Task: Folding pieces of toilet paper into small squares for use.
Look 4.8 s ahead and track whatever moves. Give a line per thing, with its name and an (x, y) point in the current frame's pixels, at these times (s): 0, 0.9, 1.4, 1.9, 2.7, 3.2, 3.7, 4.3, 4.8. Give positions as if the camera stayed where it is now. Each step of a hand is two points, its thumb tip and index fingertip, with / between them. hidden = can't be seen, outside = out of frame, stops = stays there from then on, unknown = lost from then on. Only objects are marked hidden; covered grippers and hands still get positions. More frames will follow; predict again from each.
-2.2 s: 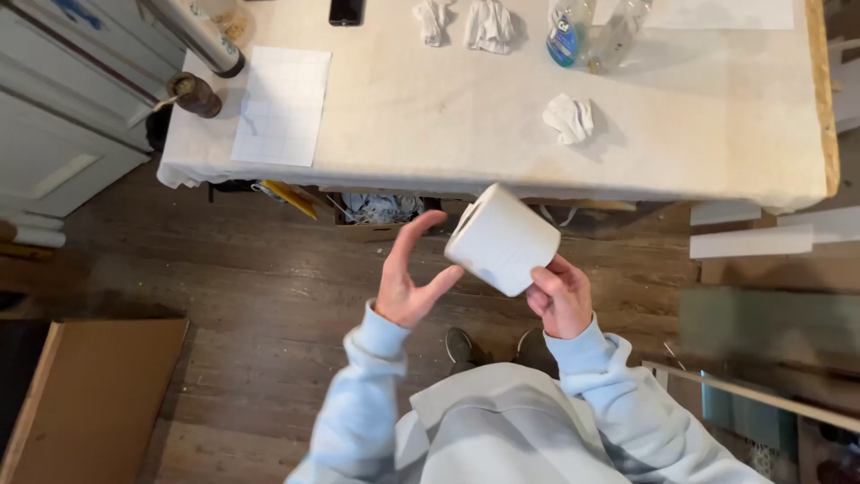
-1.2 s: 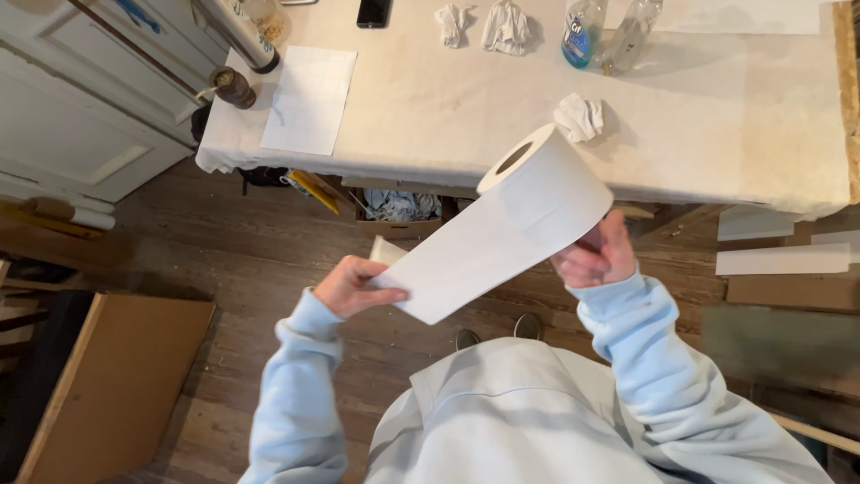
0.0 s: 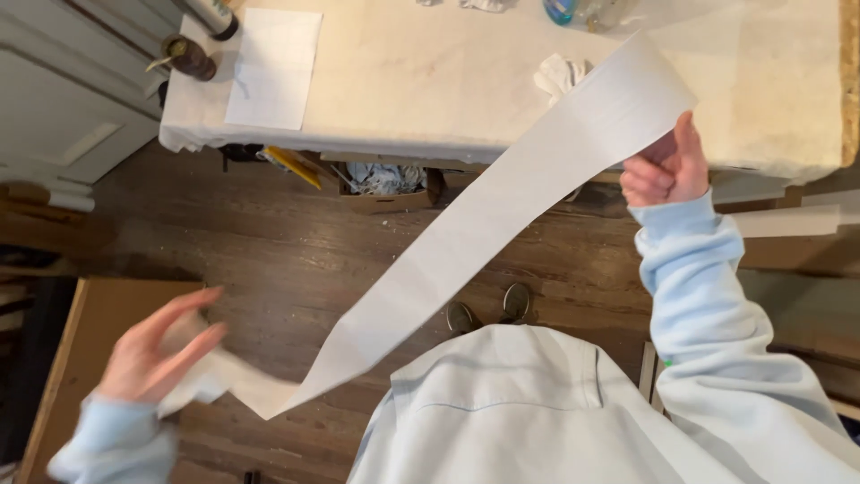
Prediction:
white toilet paper roll: (634, 97) (583, 148) (641, 132) (676, 124) (626, 129) (643, 123) (625, 130) (623, 140) (600, 145)
strip of white toilet paper: (390, 309) (474, 235) (371, 267) (334, 289) (514, 215) (507, 241) (501, 228) (504, 252) (494, 253)
left hand: (218, 337)/(211, 297) (482, 223)/(480, 217) (279, 312)/(279, 309) (130, 375)/(116, 370) (539, 196)/(536, 190) (489, 249)/(490, 241) (495, 217)/(475, 200) (515, 242)/(516, 239) (506, 235)/(507, 238)
right hand: (694, 108)/(639, 112) (648, 183)/(578, 195) (711, 164)/(665, 155) (737, 154)/(686, 145) (678, 193)/(636, 172) (691, 174)/(637, 174) (628, 204)/(622, 181) (665, 203)/(630, 186) (637, 174)/(613, 179)

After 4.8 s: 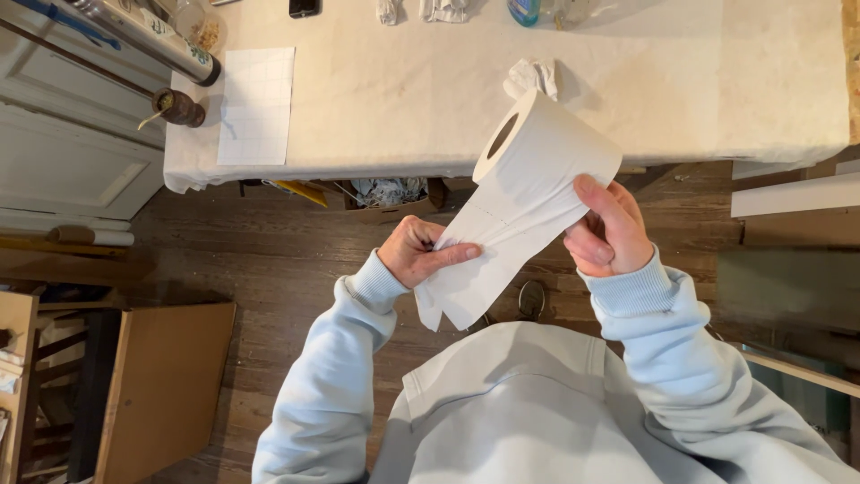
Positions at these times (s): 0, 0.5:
white toilet paper roll: (550, 155) (616, 114)
right hand: (590, 180)/(568, 187) (647, 139)/(627, 134)

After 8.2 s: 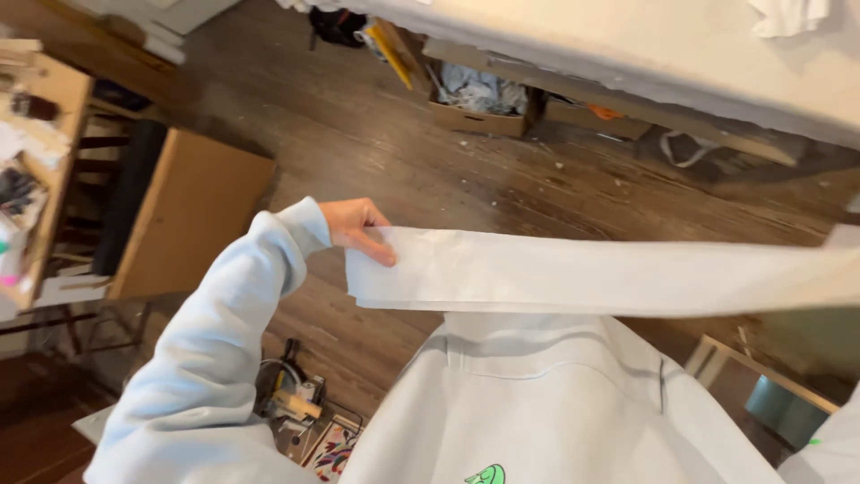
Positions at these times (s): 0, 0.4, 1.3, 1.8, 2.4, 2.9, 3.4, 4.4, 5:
strip of white toilet paper: (578, 276) (554, 270) (619, 258) (660, 241) (643, 232) (621, 209) (647, 176) (657, 207) (654, 213)
left hand: (391, 263)/(397, 255) (463, 236)/(463, 237) (517, 221)/(538, 203) (599, 213)/(614, 177) (600, 179)/(602, 133) (601, 194)/(609, 129) (617, 231)/(557, 157) (606, 155)/(611, 152) (543, 93)/(523, 113)

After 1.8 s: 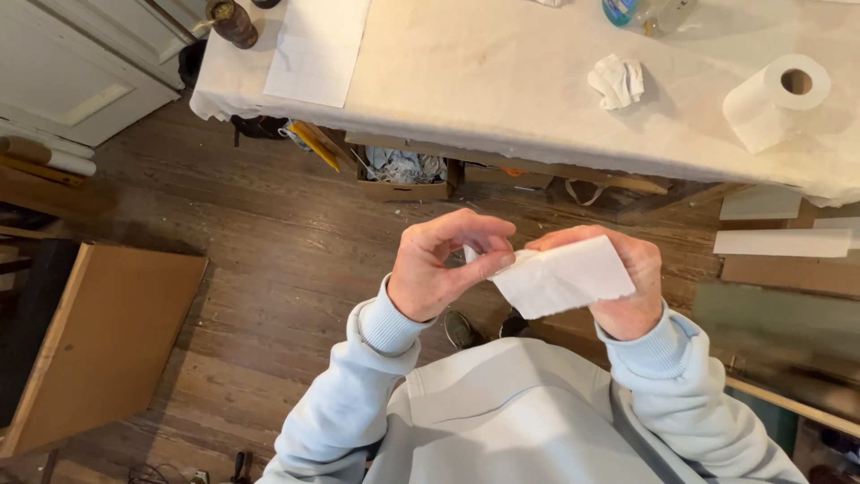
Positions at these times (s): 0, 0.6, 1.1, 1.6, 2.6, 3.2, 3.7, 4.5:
strip of white toilet paper: (558, 276) (541, 270) (523, 254) (536, 224) (545, 249) (549, 253) (562, 244) (549, 238)
left hand: (505, 260)/(509, 229) (499, 232)/(493, 196) (500, 245)/(495, 193) (523, 272)/(462, 220) (492, 215)/(496, 212) (445, 169)/(433, 186) (418, 213)/(392, 149) (525, 263)/(521, 244)
right hand: (562, 270)/(550, 248) (537, 268)/(546, 245) (532, 252)/(529, 239) (548, 235)/(558, 223) (566, 254)/(568, 237) (575, 258)/(575, 242) (584, 249)/(584, 234) (556, 251)/(567, 240)

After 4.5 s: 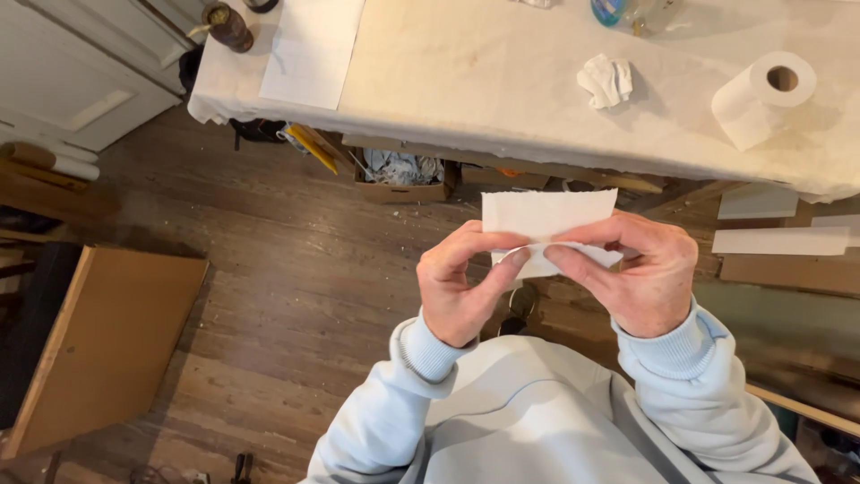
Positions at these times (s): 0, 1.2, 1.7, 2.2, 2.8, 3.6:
left hand: (524, 257)/(520, 237) (515, 256)/(495, 253) (508, 255)/(482, 235) (511, 244)/(514, 223) stops
right hand: (555, 245)/(566, 234) (563, 238)/(591, 187) (572, 245)/(595, 198) (577, 242)/(598, 205) (593, 226)/(595, 210) (576, 234)/(580, 215)

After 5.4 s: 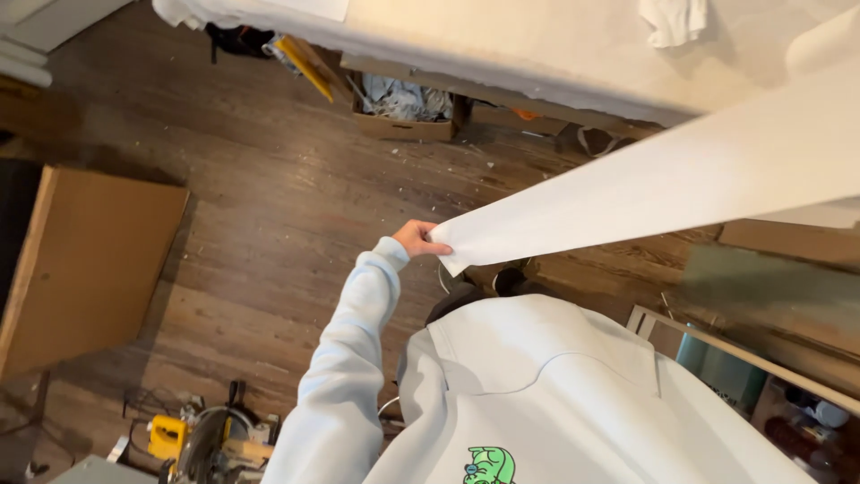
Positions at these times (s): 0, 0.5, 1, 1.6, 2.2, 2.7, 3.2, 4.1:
strip of white toilet paper: (658, 181) (604, 207) (613, 178) (519, 220) (501, 214) (492, 201) (490, 207) (477, 222)
left hand: (447, 250)/(451, 237) (382, 249)/(381, 235) (437, 239)/(415, 199) (505, 214)/(501, 204) (498, 207)/(499, 211) (498, 208)/(494, 198) (491, 205)/(487, 198) (493, 223)/(489, 210)

